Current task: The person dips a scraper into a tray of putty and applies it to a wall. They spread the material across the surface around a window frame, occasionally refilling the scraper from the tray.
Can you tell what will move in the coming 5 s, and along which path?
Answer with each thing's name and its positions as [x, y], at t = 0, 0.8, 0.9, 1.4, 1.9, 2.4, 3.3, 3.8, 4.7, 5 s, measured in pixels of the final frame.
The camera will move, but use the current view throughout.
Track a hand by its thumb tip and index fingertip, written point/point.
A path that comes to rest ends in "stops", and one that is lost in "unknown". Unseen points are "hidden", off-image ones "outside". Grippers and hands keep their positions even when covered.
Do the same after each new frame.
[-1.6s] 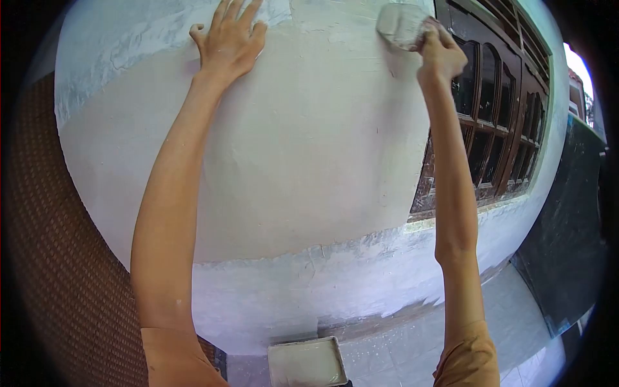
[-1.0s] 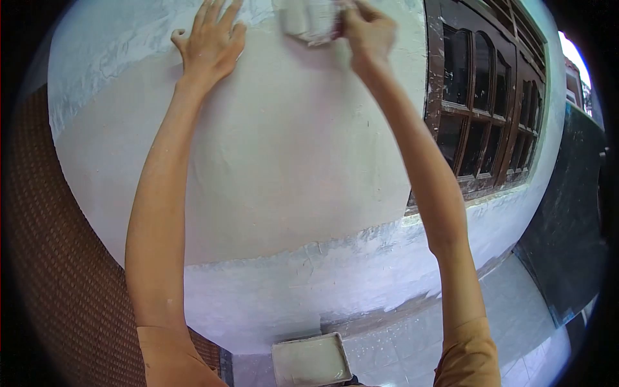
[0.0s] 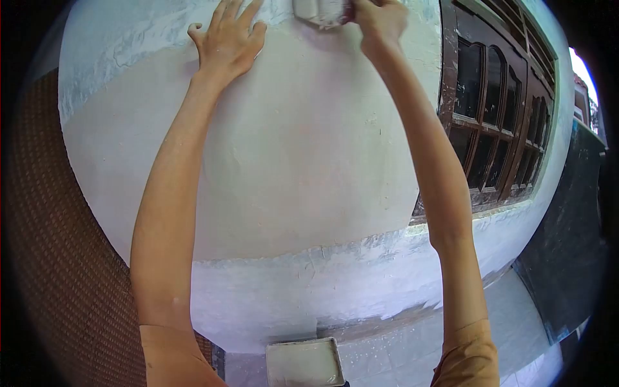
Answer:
putty-covered red scraper: [323, 10] [324, 13] [339, 14] [384, 22] [408, 22] [441, 50] [318, 344] [308, 379] stops
left hand: [257, 30]/outside [260, 30]/outside [258, 31]/outside [255, 27]/outside [255, 27]/outside [256, 28]/outside [261, 368]/[259, 364] outside outside outside
right hand: outside outside outside [408, 14]/[406, 10] [431, 23]/[432, 16] [457, 50]/[458, 46] [325, 340]/[324, 335] [313, 376]/[309, 372] [310, 383]/[304, 381] [307, 376]/[301, 374]

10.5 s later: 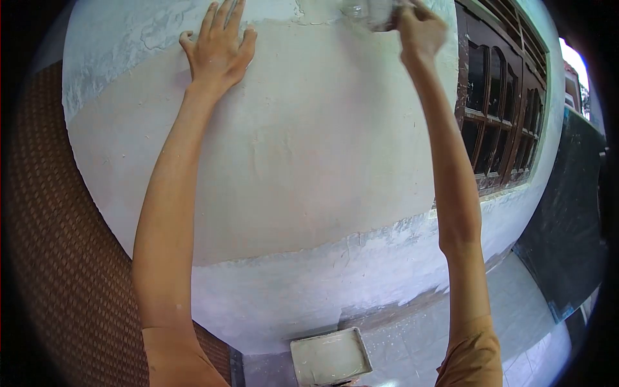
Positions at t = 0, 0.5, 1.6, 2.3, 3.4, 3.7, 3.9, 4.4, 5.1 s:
putty-covered red scraper: [374, 14] [368, 18] [366, 12] [391, 20] [386, 4] [391, 16] [342, 16] [375, 124] [339, 362]
right hand: [401, 3]/outside [395, 6]/[394, 1] [387, 2]/outside [414, 17]/[415, 12] outside [411, 12]/[411, 6] [375, 3]/outside [402, 101]/[400, 93] [344, 358]/[342, 355]

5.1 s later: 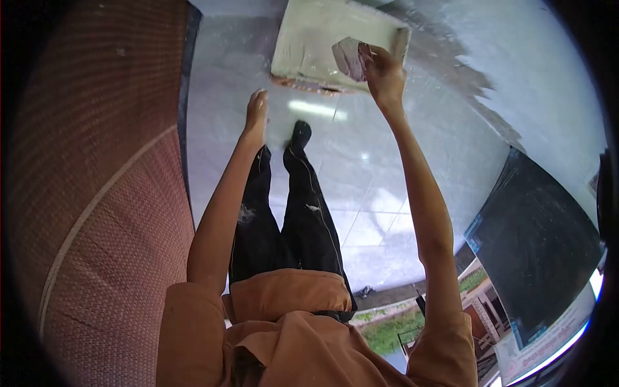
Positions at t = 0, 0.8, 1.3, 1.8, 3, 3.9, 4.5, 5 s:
putty-covered red scraper: [352, 58] [313, 50] [303, 69] [299, 71] hidden hidden hidden hidden
left hand: [263, 91]/[261, 90] [288, 82]/[286, 80] [286, 84]/[289, 81] [288, 83]/[294, 81] unknown
right hand: [366, 56]/[365, 48] [327, 38]/[320, 29] [317, 68]/[307, 59] [310, 70]/[299, 62] unknown

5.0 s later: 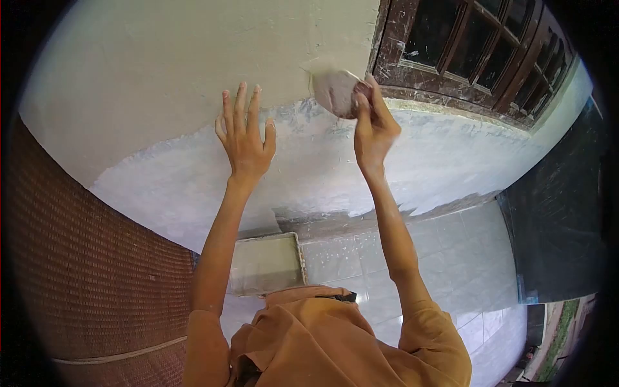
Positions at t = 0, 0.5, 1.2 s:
putty-covered red scraper: [340, 94] [341, 73] [309, 77]
left hand: [268, 122]/[257, 88] [270, 115]/[258, 82] [266, 109]/[253, 76]
right hand: [359, 99]/[365, 80] [359, 74]/[368, 58] [333, 77]/[343, 60]

